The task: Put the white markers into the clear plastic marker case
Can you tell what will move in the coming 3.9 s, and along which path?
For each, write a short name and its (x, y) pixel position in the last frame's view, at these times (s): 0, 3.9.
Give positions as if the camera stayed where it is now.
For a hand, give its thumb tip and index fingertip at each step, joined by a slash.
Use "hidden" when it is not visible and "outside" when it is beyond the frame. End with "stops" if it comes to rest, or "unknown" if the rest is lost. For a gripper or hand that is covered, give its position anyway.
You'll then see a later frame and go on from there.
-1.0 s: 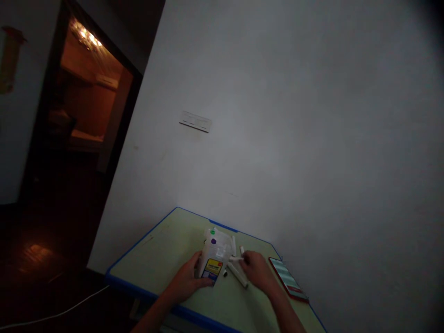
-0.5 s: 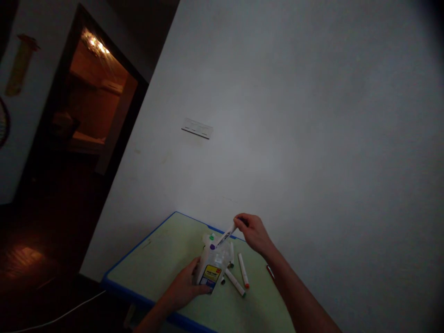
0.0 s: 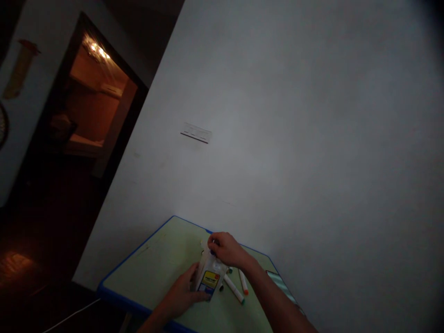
right hand: (211, 246)/(207, 250) (232, 236)/(232, 235)

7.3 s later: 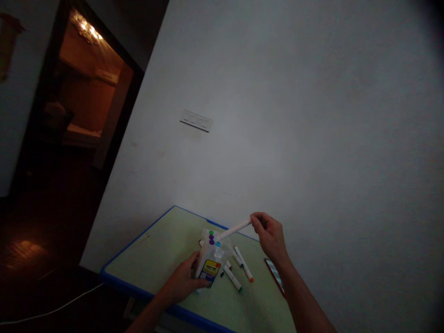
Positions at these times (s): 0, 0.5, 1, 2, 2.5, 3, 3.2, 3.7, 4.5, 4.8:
white marker with light blue cap: (235, 228) (219, 234) stops
right hand: (252, 216)/(250, 220) (220, 230)/(216, 233) (216, 235)/(213, 236) (240, 243)/(235, 241) (220, 274)/(215, 267) unknown

